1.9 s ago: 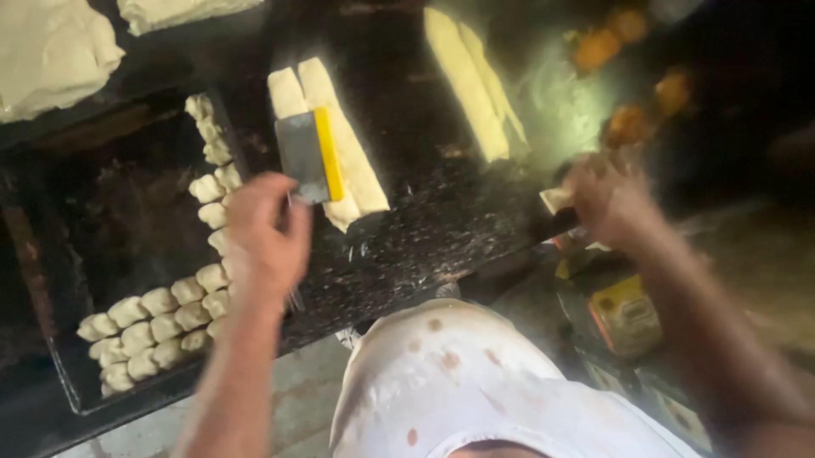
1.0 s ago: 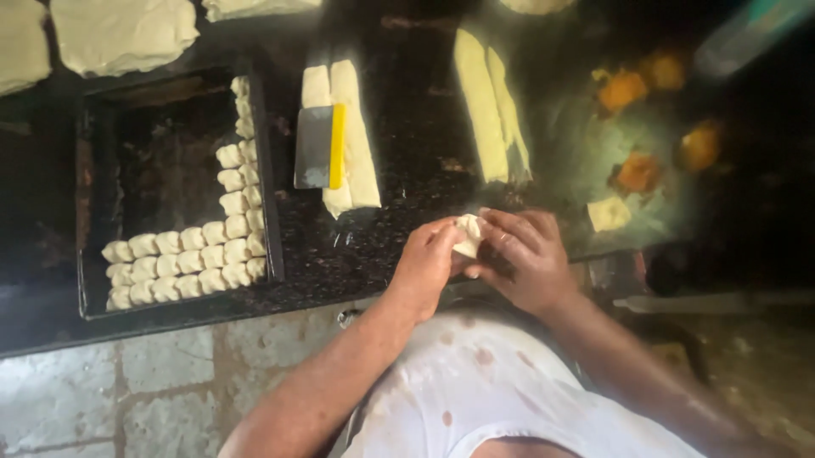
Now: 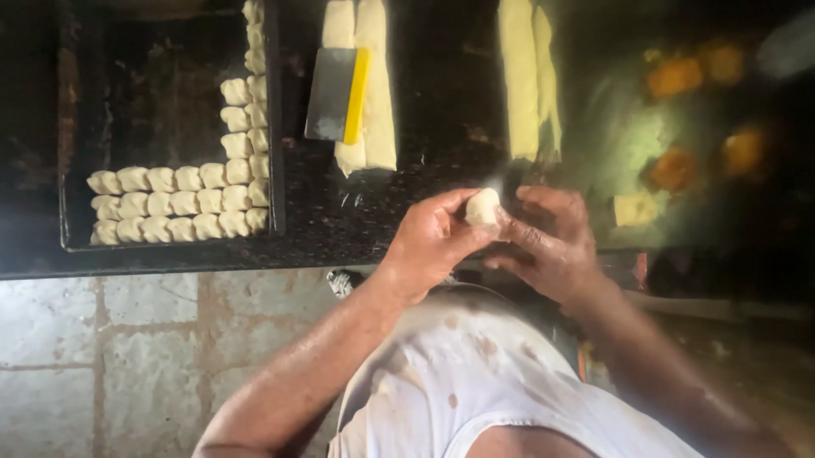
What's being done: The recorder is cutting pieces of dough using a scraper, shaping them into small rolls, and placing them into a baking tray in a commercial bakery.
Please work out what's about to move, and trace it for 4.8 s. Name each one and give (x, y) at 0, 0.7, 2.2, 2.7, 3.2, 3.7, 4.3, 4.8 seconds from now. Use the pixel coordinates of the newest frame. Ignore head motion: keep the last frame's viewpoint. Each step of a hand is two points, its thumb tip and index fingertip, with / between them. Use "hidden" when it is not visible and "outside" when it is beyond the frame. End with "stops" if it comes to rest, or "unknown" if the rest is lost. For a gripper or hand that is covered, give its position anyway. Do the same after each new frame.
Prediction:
small dough piece: (483, 207) (440, 175) (443, 238) (314, 60) (315, 57) (298, 67) (241, 72) (241, 72)
small dough piece: (635, 209) (635, 209) (635, 209) (635, 209) (635, 209) (635, 209) (541, 243) (432, 204)
left hand: (489, 228)/(499, 201) (446, 184)/(440, 153) (259, 200)/(246, 170) (294, 89)/(284, 62) (316, 54)/(322, 46) (288, 59)/(289, 30) (523, 253)/(526, 211) (437, 213)/(443, 194)
right hand: (488, 256)/(498, 216) (551, 111)/(559, 115) (444, 237)/(441, 214) (359, 67)/(343, 41) (574, 196)/(564, 185) (731, 210)/(745, 196) (553, 252)/(548, 239) (558, 128)/(563, 129)

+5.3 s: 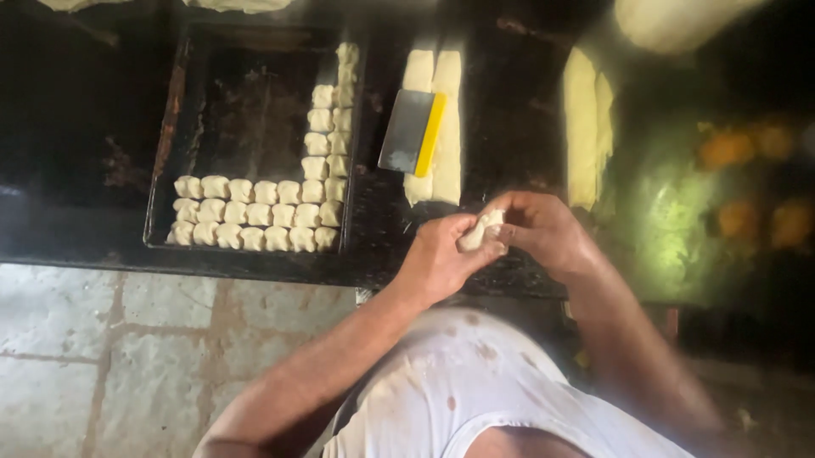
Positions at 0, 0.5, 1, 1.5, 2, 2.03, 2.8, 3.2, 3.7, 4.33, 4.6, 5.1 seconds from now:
long dough strip: (450, 130) (450, 130) (450, 130) (450, 130) (450, 130) (450, 130) (450, 130) (450, 130) (450, 130) (450, 130) (450, 130) (461, 109)
small dough piece: (481, 230) (486, 233) (508, 260) (464, 237) (443, 235) (445, 235) (463, 233) (430, 213) (388, 49) (387, 67) (382, 64) (421, 67)
tiny dough scrap: hidden hidden hidden hidden (577, 231) (569, 217) (533, 158) stops
left hand: (496, 250)/(492, 233) (480, 228)/(481, 210) (482, 246)/(470, 246) (454, 244)/(441, 248) (433, 236)/(418, 239) (434, 237)/(420, 240) (457, 238)/(470, 227) (420, 217)/(425, 195) (340, 123)/(332, 108) (386, 54)/(384, 53) (379, 50)/(378, 59) (420, 170)/(413, 151)
right hand: (493, 232)/(486, 217) (500, 251)/(496, 237) (540, 284)/(543, 266) (521, 218)/(518, 198) (591, 263)/(575, 239) (568, 232)/(561, 210) (474, 258)/(471, 239) (434, 205)/(421, 185) (414, 36)/(413, 46) (513, 100)/(509, 101) (472, 106)/(484, 106) (465, 70)/(469, 53)

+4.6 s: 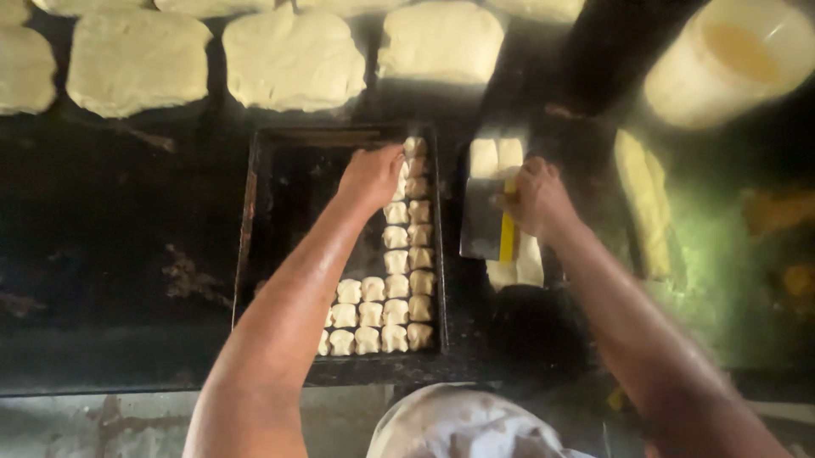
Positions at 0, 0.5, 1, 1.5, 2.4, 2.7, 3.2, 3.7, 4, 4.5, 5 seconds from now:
metal scraper with yellow handle: (490, 219) (490, 219) (490, 219) (490, 219) (490, 219) (490, 219) (490, 219) (490, 219) (511, 192) (627, 337) (673, 324)
long dough strip: (522, 223) (491, 232) (685, 373) (723, 334) (761, 327) (719, 317) (717, 321) (661, 325) stops
small dough piece: (402, 168) (445, 178) stops
left hand: (400, 158)/(399, 164) (454, 287)/(445, 267) (521, 338)/(527, 303) (564, 344)/(579, 282) (589, 330)/(585, 317) (582, 326)/(578, 302) (553, 330)/(546, 318) (509, 341)/(512, 317) (498, 347)/(500, 323) (494, 324)/(493, 306) (516, 318)/(512, 306)
right hand: (494, 202)/(505, 199) (483, 167)/(485, 151) (762, 372)/(769, 364) (697, 351)/(721, 315) (643, 357)/(658, 320) (609, 359)/(627, 314) (568, 372)/(575, 323) (569, 295)/(568, 280) (521, 213)/(531, 161) (617, 318)/(647, 284) (655, 317)/(676, 286)

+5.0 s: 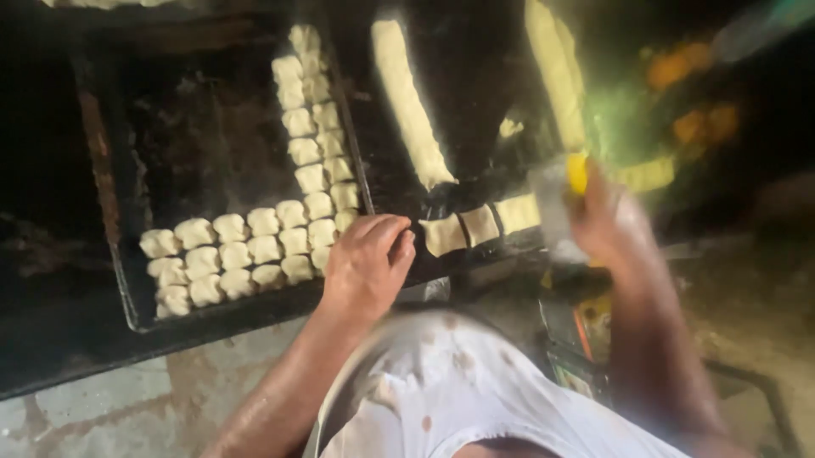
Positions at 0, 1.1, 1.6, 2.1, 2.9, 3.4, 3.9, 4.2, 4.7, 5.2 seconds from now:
metal scraper with yellow handle: (565, 209) (670, 137) (386, 75) stops
small dough piece: (443, 235) (419, 248) (436, 262) (432, 237) (461, 246) (434, 255) (391, 250) (379, 249) (391, 227) (226, 79)
left hand: (410, 233)/(405, 221) (405, 252)/(393, 232) (410, 254)/(399, 240) (433, 234)/(447, 228) (454, 254)/(433, 258) (441, 265)/(418, 225) (398, 241)/(399, 226) (384, 246)/(341, 195) (240, 270)/(216, 239) (221, 313)/(203, 280)
right hand: (556, 205)/(575, 170) (662, 122)/(675, 86) (449, 245)/(428, 226) (448, 229)/(431, 202) (471, 232)/(465, 222) (442, 241)/(431, 230) (426, 261)/(419, 251) (404, 233)/(386, 212) (426, 225)/(419, 204) (299, 53)/(280, 41)

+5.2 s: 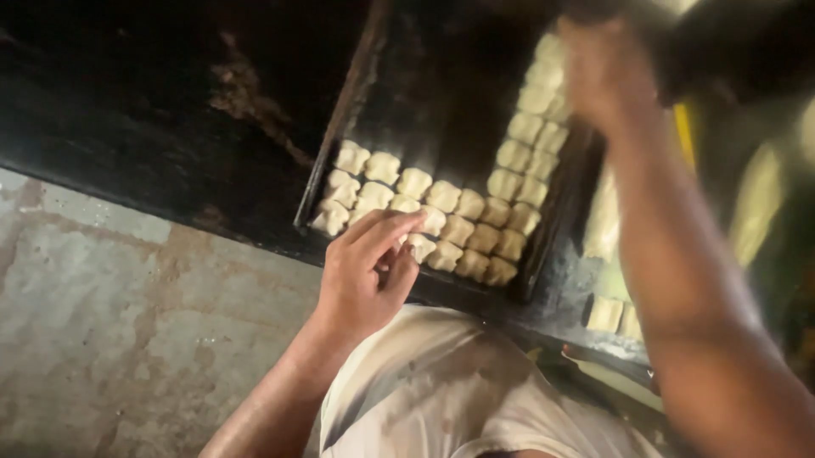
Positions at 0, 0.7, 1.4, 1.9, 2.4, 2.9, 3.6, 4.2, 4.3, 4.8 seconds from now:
tiny dough scrap: hidden hidden (653, 257) (693, 302) hidden hidden hidden hidden hidden hidden
small dough piece: (551, 50) (622, 50) stops
small dough piece: (605, 314) (605, 314) (565, 239) (603, 267) (636, 291) (605, 282) (535, 197) (500, 173) (501, 167) (518, 169)
small dough piece: (633, 322) (633, 322) (633, 322) (633, 322) (633, 322) (633, 322) (633, 322) (633, 322) (633, 322) (659, 322)
left hand: (405, 248)/(423, 212) (538, 269)/(556, 247) (553, 247)/(557, 231) (590, 276)/(590, 276) (611, 290)/(611, 283) (579, 280)/(595, 261) (459, 200)/(459, 163) (482, 160)/(493, 156) (480, 161)/(492, 153) (570, 234)/(576, 216)
right hand: (563, 55)/(555, 33) (615, 297)/(626, 283) (621, 240)/(621, 226) (596, 273)/(607, 257) (611, 275)/(614, 251) (595, 299)/(611, 290) (543, 185)/(549, 179) (634, 249)/(631, 230) (656, 265)/(655, 248) (620, 321)/(633, 312)

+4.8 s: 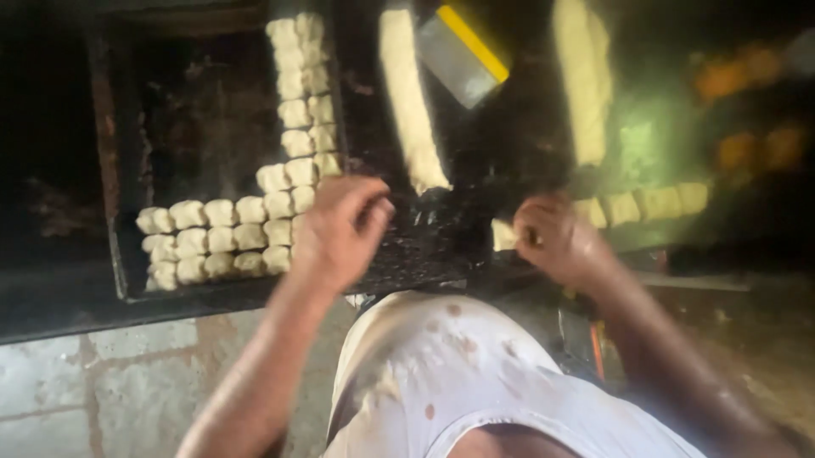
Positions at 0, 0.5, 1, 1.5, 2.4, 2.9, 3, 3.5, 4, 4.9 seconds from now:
small dough piece: (506, 234) (458, 231) (435, 229) (437, 243) (447, 241) (392, 248) (377, 248) (289, 165) (309, 148) (237, 153)
small dough piece: (518, 222) (518, 222) (518, 222) hidden hidden hidden hidden hidden hidden (478, 231)
left hand: (386, 204)/(380, 187) (443, 237)/(447, 224) (427, 232)/(418, 208) (450, 240)/(442, 236) (451, 243)/(440, 204) (399, 244)/(402, 215) (403, 247)/(404, 232) (272, 210)/(256, 190) (308, 140)/(314, 131) (483, 250)/(485, 223)
right hand: (516, 242)/(520, 229) (588, 151)/(595, 118) (549, 199)/(533, 189) (450, 211)/(450, 193) (460, 210)/(469, 195) (424, 226)/(414, 215) (403, 228)/(381, 205) (318, 138)/(321, 143) (492, 164)/(486, 154) (499, 243)/(502, 232)

